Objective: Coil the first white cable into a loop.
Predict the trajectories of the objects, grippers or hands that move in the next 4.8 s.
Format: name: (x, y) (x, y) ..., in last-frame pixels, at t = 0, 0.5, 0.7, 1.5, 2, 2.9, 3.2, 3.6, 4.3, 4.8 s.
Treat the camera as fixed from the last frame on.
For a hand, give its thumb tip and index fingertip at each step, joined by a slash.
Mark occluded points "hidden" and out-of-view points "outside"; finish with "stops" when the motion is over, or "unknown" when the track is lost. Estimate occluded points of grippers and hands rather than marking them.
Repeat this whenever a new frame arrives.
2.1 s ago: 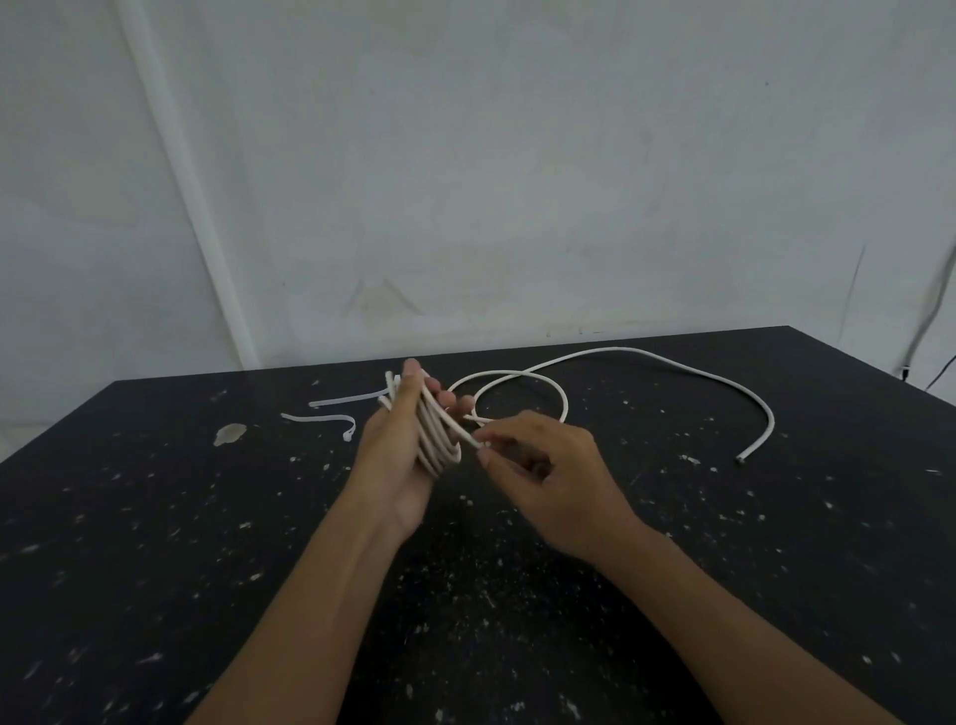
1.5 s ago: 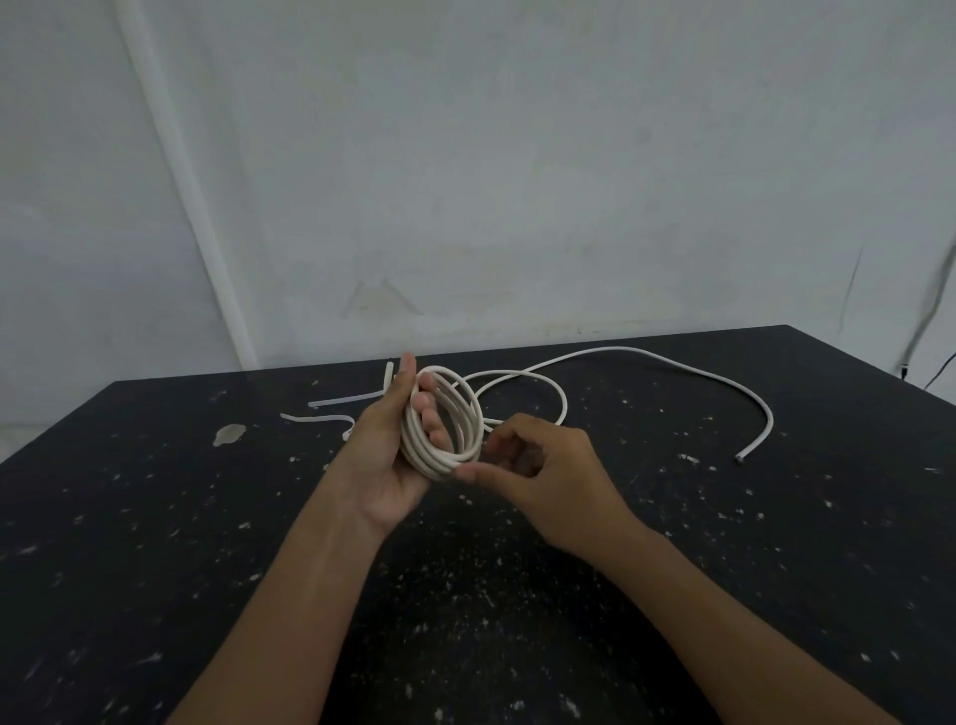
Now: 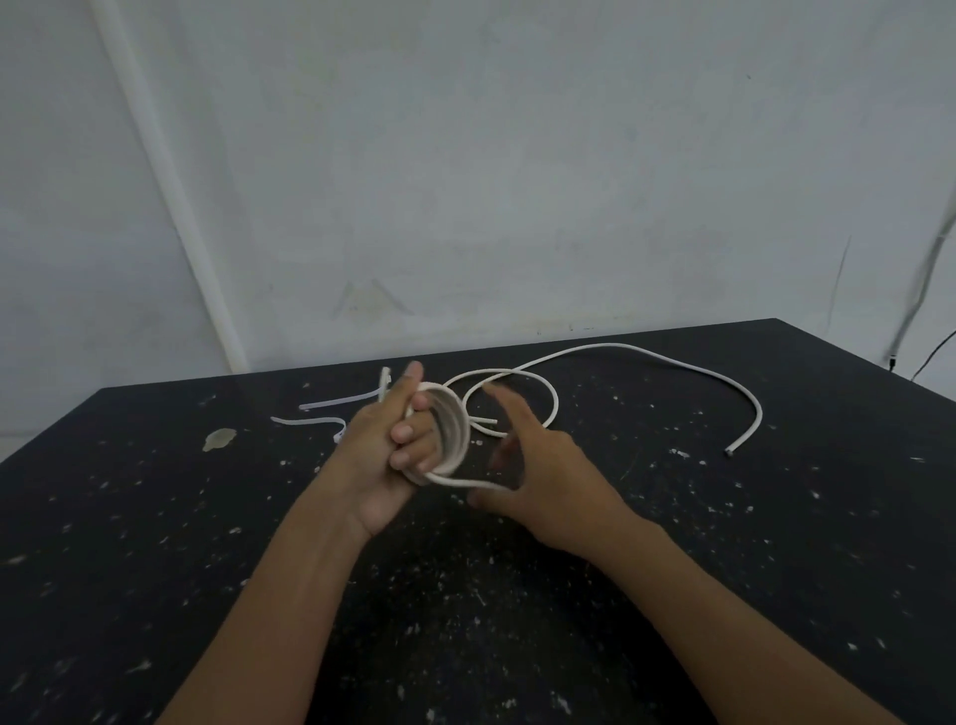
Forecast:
long white cable: (445, 431) (403, 421) (449, 431) (448, 425) (425, 413) (489, 432) (479, 433) (479, 455) (466, 496) (464, 465)
left hand: (421, 365)/(422, 405) (365, 358)/(377, 398) (450, 371)/(460, 415) (445, 369)/(482, 399) (383, 354)/(401, 374) (470, 368)/(466, 421) (456, 363)/(457, 411) (420, 345)/(448, 449) (436, 335)/(475, 410) (451, 334)/(464, 407)
right hand: (466, 498)/(477, 388) (525, 417)/(526, 421) (552, 404)/(528, 400) (468, 441)/(462, 422) (469, 463)/(462, 451) (508, 402)/(485, 391) (486, 424)/(477, 390) (506, 383)/(496, 444) (449, 503)/(435, 393) (484, 439)/(484, 433)

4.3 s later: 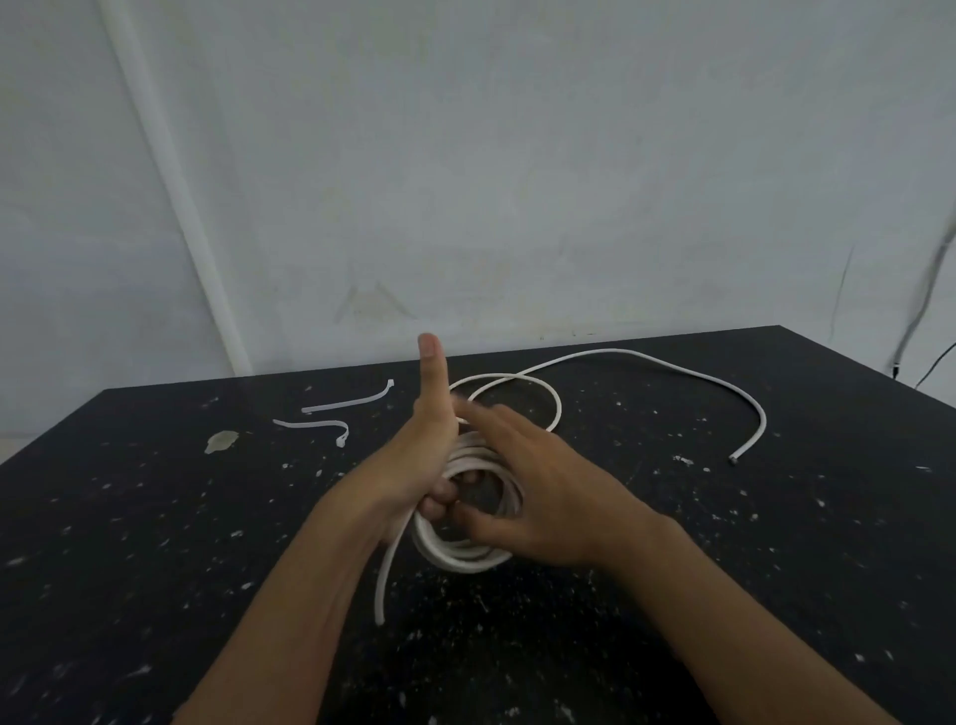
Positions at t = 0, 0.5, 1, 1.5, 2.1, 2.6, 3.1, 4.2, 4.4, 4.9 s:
long white cable: (469, 501) (467, 470) (468, 474) (500, 450) (485, 473) (464, 494) (461, 497) (488, 474) (486, 470) (477, 467)
left hand: (441, 338)/(478, 414) (456, 338)/(468, 412) (399, 348)/(451, 442) (553, 416)/(497, 417) (464, 366)/(479, 445) (434, 363)/(474, 414) (449, 364)/(475, 443) (490, 371)/(506, 421) (485, 372)/(506, 421) (454, 359)/(497, 390)
right hand: (452, 508)/(439, 398) (487, 444)/(487, 437) (479, 448)/(498, 454) (506, 449)/(509, 434) (490, 428)/(488, 435) (451, 559)/(453, 389) (466, 542)/(445, 413) (500, 409)/(479, 407) (488, 415)/(480, 408) (497, 390)/(476, 409)

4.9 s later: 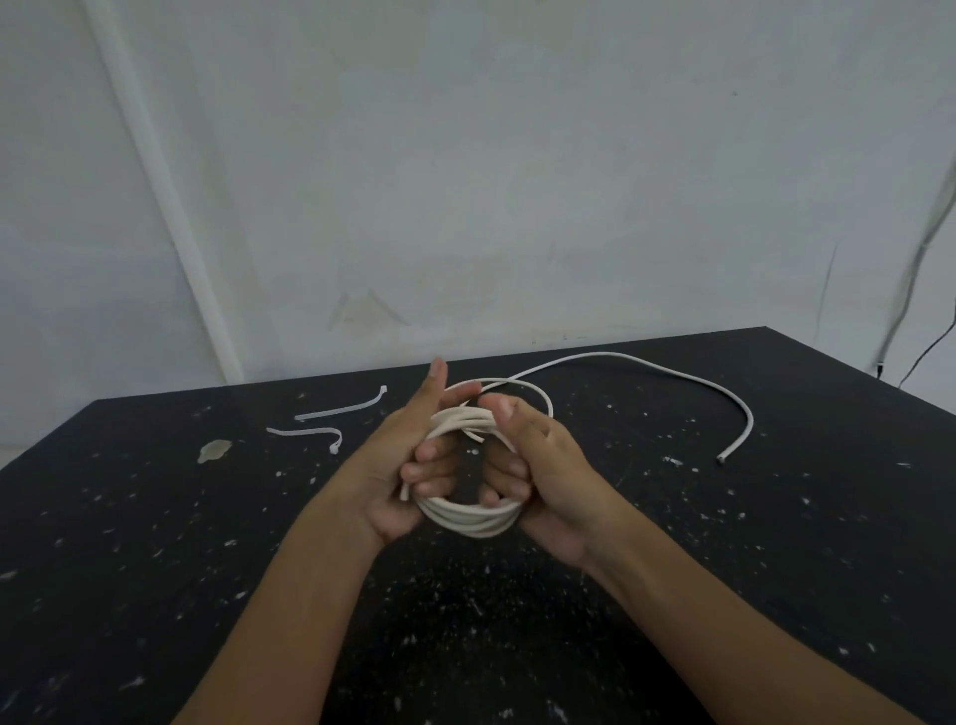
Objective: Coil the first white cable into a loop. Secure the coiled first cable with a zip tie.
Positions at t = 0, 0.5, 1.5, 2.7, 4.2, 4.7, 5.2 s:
long white cable: (469, 472) (494, 465) (486, 462) (393, 431) (398, 487) (404, 485) (404, 482)
white zip tie: (309, 432) (309, 432) (309, 432) (309, 432) (392, 423) (410, 401) (414, 395)
left hand: (445, 366)/(489, 395) (474, 378)/(512, 414) (415, 387)/(463, 421) (382, 356)/(393, 358) (391, 413)/(396, 407) (378, 407)/(397, 441) (396, 409)/(412, 442)
right hand: (488, 396)/(468, 415) (505, 398)/(499, 414) (484, 413)/(483, 410) (416, 330)/(399, 367) (419, 436)/(417, 421) (409, 482)/(394, 437) (396, 457)/(399, 445)

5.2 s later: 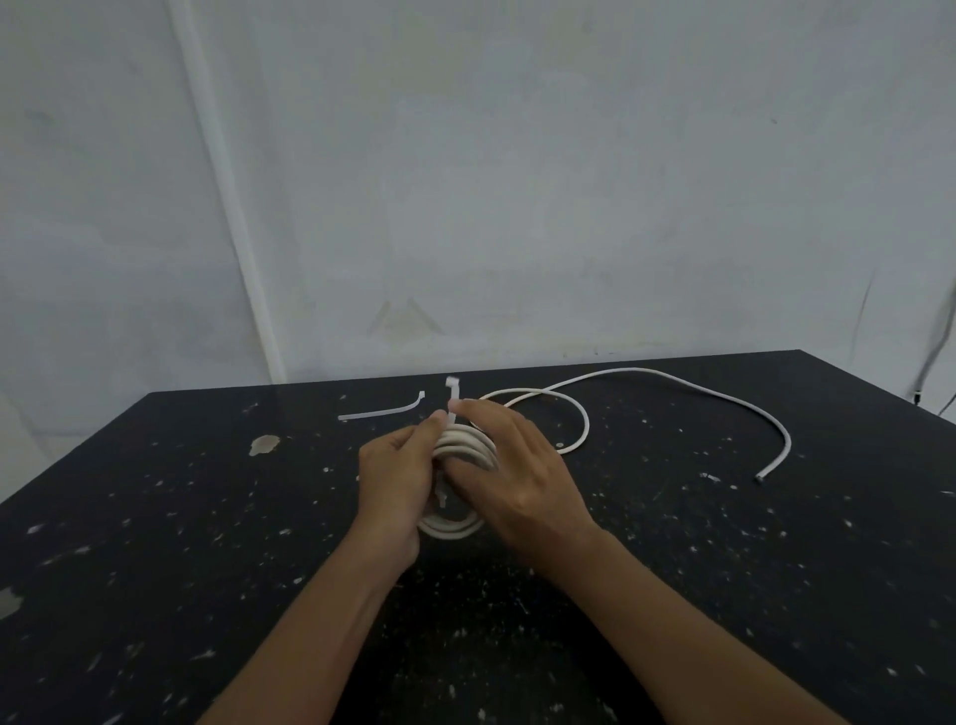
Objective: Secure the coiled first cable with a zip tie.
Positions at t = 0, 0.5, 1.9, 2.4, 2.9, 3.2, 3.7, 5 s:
long white cable: (456, 481) (451, 502) (474, 503) (468, 502) (488, 516) (501, 512) (461, 486) (501, 507)
white zip tie: (453, 401) (469, 423) (474, 442) (466, 438) (503, 467) (524, 445) (458, 427) (511, 437)
left hand: (449, 411)/(462, 444) (447, 421)/(456, 412) (463, 422)/(480, 421) (459, 427)/(475, 430) (496, 444)/(501, 459) (513, 450)/(522, 466) (443, 415)/(458, 429) (497, 426)/(490, 466)
right hand: (450, 456)/(452, 446) (470, 430)/(452, 443) (480, 450)/(477, 470) (463, 431)/(464, 451) (488, 425)/(476, 436) (522, 396)/(516, 409) (480, 437)/(470, 412) (513, 402)/(512, 420)

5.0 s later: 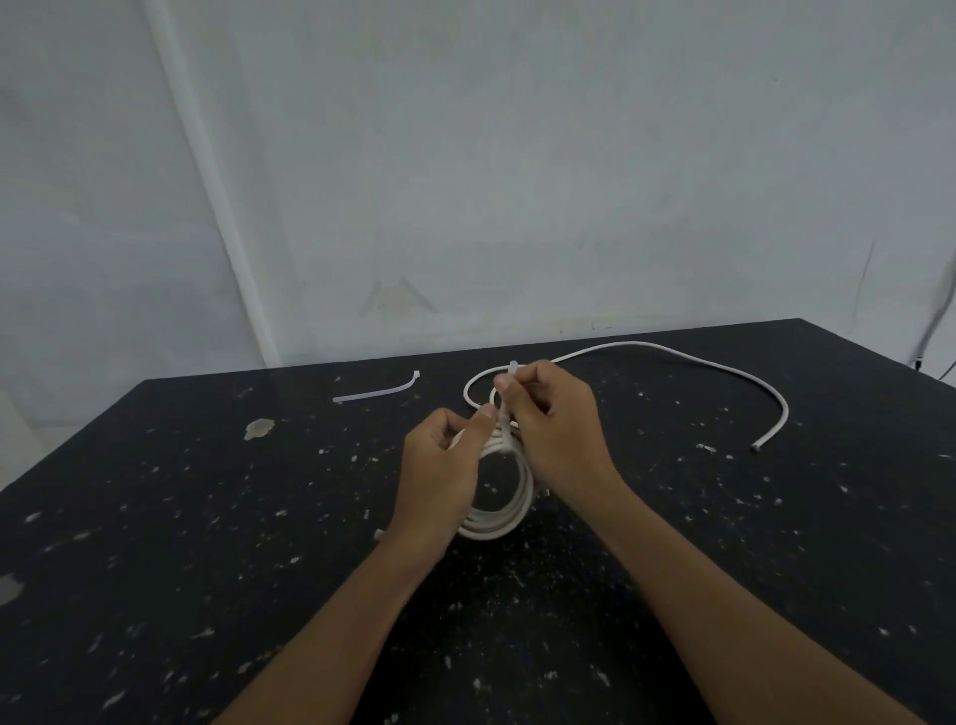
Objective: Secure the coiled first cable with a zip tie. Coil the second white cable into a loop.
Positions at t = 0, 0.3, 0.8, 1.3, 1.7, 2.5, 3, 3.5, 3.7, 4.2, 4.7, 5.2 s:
long white cable: (494, 483) (486, 483) (451, 458) (427, 453) (477, 454) (351, 422) (194, 418) (170, 416) stops
white zip tie: (506, 414) (496, 424) (448, 400) (436, 391) (450, 384) (355, 381) (202, 394) (196, 390) (202, 387) stops
left hand: (489, 402)/(483, 443) (478, 401)/(465, 430) (392, 384)/(418, 406) (349, 380)/(400, 404) (509, 523)/(463, 360) (358, 477)/(303, 360) (220, 457)/(157, 398) (182, 432)/(140, 394) (170, 440)/(142, 404) (238, 464)/(247, 409) (497, 445)/(488, 406) (486, 407)/(467, 393)
right hand: (505, 378)/(504, 396) (494, 395)/(493, 399) (446, 431)/(447, 407) (446, 424)/(430, 407) (473, 415)/(458, 403) (388, 410)/(365, 396) (217, 399)/(218, 403) (197, 408)/(204, 387) (188, 423)/(202, 384) (242, 472)/(231, 453) (513, 447)/(496, 441) (562, 411)/(590, 408)

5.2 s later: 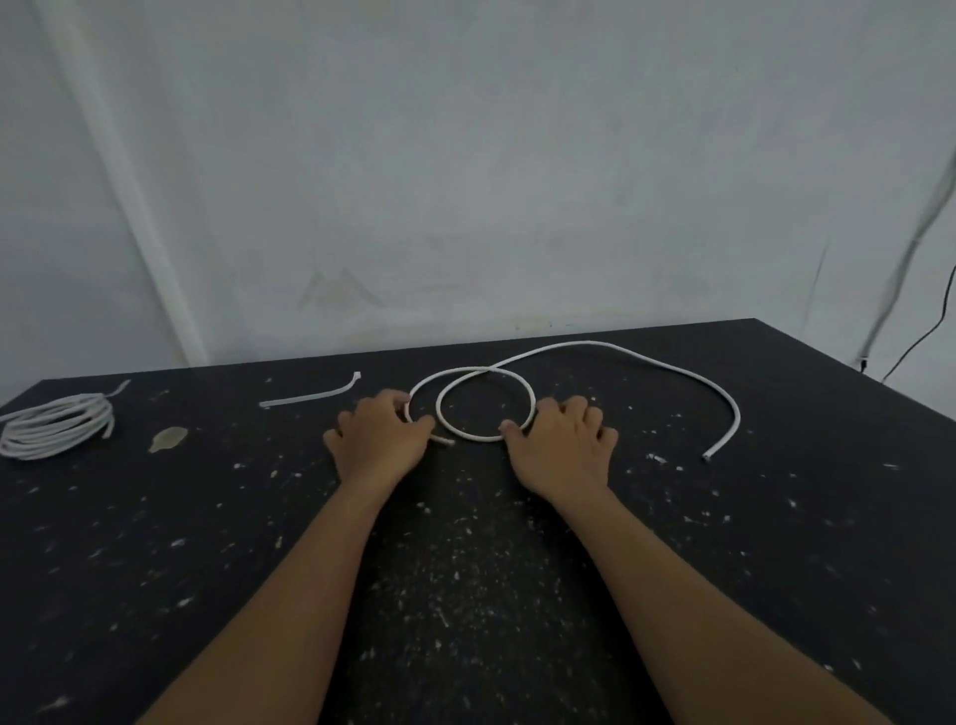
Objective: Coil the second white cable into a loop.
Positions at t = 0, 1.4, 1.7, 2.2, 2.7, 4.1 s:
shorter white cable: (493, 368) (499, 397) (494, 414) (480, 396) (455, 376) (467, 442)
left hand: (428, 413)/(409, 398) (358, 371)/(392, 374) (426, 392)/(453, 421) (433, 379)/(433, 423) (315, 359)/(314, 394) (433, 381)/(426, 446)
right hand: (508, 418)/(540, 414) (444, 458)/(433, 449) (444, 430)/(447, 402) (480, 398)/(475, 408) (489, 411)/(497, 412) (420, 454)/(470, 442)

